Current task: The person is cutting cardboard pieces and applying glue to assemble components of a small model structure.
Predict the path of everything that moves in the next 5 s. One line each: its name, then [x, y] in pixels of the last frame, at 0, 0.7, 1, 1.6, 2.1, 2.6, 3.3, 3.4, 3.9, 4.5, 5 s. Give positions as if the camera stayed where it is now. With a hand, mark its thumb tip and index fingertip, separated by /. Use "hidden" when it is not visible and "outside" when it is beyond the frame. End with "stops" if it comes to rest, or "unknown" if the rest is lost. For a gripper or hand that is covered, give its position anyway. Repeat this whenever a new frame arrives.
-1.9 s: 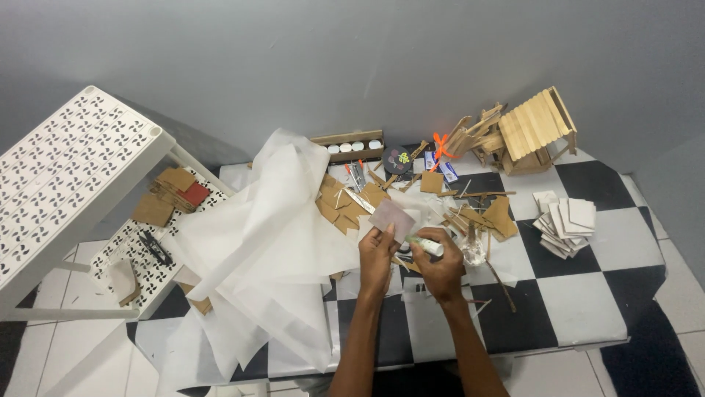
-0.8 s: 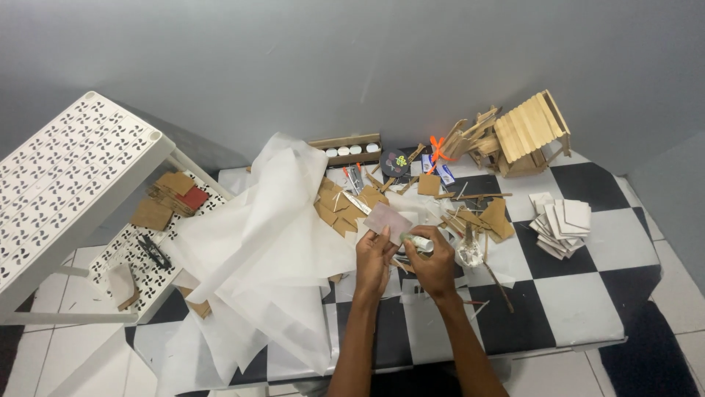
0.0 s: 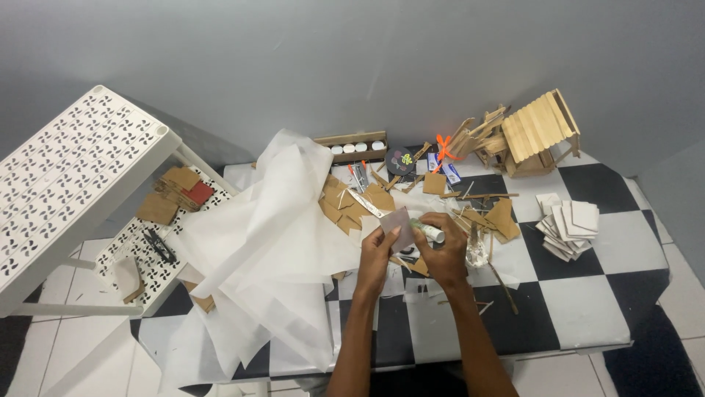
white glue stick with green tip: [430, 232] [429, 231] [426, 234] [432, 228] [428, 241] [429, 242] [444, 233] [442, 234] [426, 219] [398, 228] [399, 228]
left hand: [399, 230]/[402, 224] [402, 231]/[408, 222] [398, 229]/[404, 219] [397, 228]/[402, 221] [393, 223]/[396, 214] [390, 221]/[394, 214] [378, 225]/[378, 215] [382, 230]/[377, 218] [383, 233]/[386, 222] [399, 224]/[397, 215] [401, 226]/[400, 216]
right hand: [415, 225]/[420, 223] [415, 225]/[420, 221] [412, 228]/[418, 225] [421, 222]/[426, 221] [407, 233]/[405, 238] [406, 235]/[403, 238] [425, 223]/[425, 223] [435, 219]/[433, 221] [429, 223]/[429, 212] [406, 240]/[412, 231] [414, 235]/[401, 246]

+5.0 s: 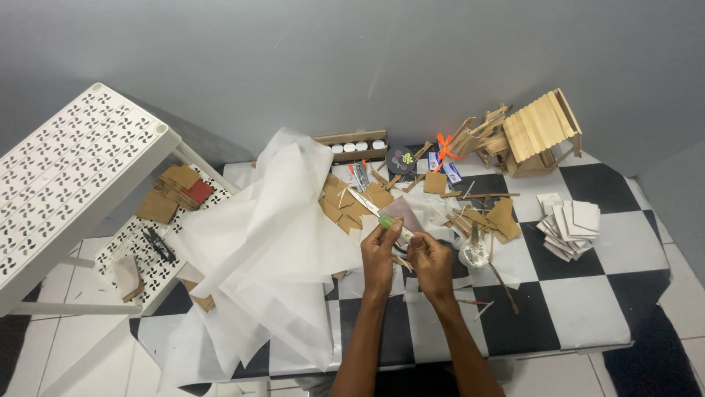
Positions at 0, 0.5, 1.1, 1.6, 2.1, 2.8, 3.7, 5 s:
white glue stick with green tip: [400, 228] [397, 229] [401, 227] [421, 228] [427, 227] [427, 224] [434, 217] [433, 212]
left hand: [402, 226]/[401, 216] [398, 225]/[398, 215] [400, 225]/[401, 214] [396, 227]/[393, 214] [394, 235]/[386, 215] [403, 239]/[399, 214] [410, 243]/[406, 218] [401, 235]/[394, 212]
right hand: [415, 235]/[402, 246] [401, 242]/[405, 237] [411, 236]/[403, 241] [436, 227]/[433, 223] [419, 234]/[430, 221] [420, 229]/[427, 216] [426, 221]/[435, 210] [425, 217]/[435, 207]

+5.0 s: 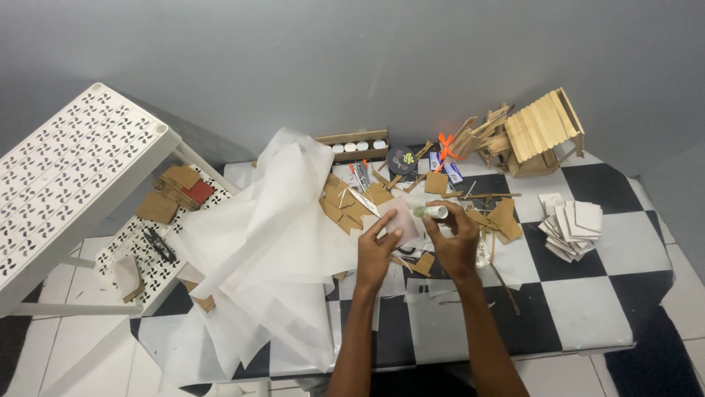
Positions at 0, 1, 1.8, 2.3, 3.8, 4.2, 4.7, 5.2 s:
pinkish cardboard square covered in translucent paper: [399, 221] [391, 210] [396, 212] [397, 213] [389, 230] [386, 231] [396, 233] [398, 230]
white glue stick with green tip: [432, 212] [418, 235] [428, 234] [430, 236] [435, 221] [413, 240] [419, 227] [428, 224]
left hand: [400, 234]/[393, 212] [389, 224]/[356, 207] [392, 225]/[384, 223] [388, 223]/[387, 226] [390, 235]/[385, 223] [388, 237]/[383, 225] [398, 239]/[394, 227] [399, 238]/[395, 224]
right hand: [424, 216]/[434, 207] [401, 231]/[402, 241] [405, 232]/[410, 241] [410, 231]/[414, 242] [422, 227]/[417, 207] [402, 249]/[401, 236] [409, 232]/[410, 222] [414, 227]/[418, 221]

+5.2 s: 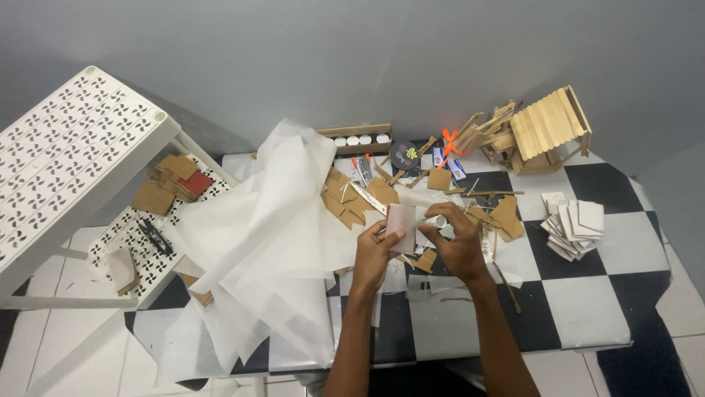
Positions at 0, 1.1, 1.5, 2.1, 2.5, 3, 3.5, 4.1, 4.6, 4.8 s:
pinkish cardboard square covered in translucent paper: [402, 227] [414, 235] [415, 234] [406, 225] stops
white glue stick with green tip: [434, 222] [445, 229] [446, 229] [441, 236] [437, 239] [438, 215] [443, 202] [418, 227] [436, 209] [422, 225]
left hand: [403, 235]/[399, 220] [417, 246]/[413, 226] [416, 245]/[398, 207] [409, 232]/[398, 205] [407, 230]/[392, 202] [404, 227]/[391, 201] [405, 234]/[394, 206] [409, 239]/[396, 201] stops
right hand: [420, 224]/[424, 218] [432, 220]/[430, 228] [432, 220]/[429, 229] [425, 229]/[422, 236] [414, 237]/[418, 242] [430, 221]/[425, 209] [436, 207]/[431, 195] [412, 234]/[406, 223] [426, 210]/[426, 202] [413, 231]/[410, 220]

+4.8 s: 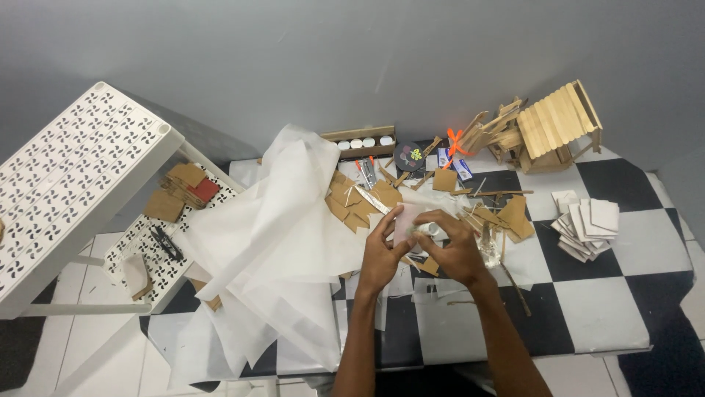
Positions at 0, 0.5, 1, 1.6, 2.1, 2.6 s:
white glue stick with green tip: [426, 229] [437, 229] [431, 240] [421, 232] [419, 229] [437, 210]
left hand: [414, 244]/[401, 205] [407, 242]/[390, 205] [401, 244]/[387, 206] [406, 246]/[389, 204] [412, 250]/[399, 208] [414, 257]/[400, 208]
right hand: [417, 235]/[414, 225] [430, 225]/[423, 211] [426, 249]/[405, 232] [413, 240]/[412, 226] [409, 236]/[407, 225] [426, 212]/[429, 204]

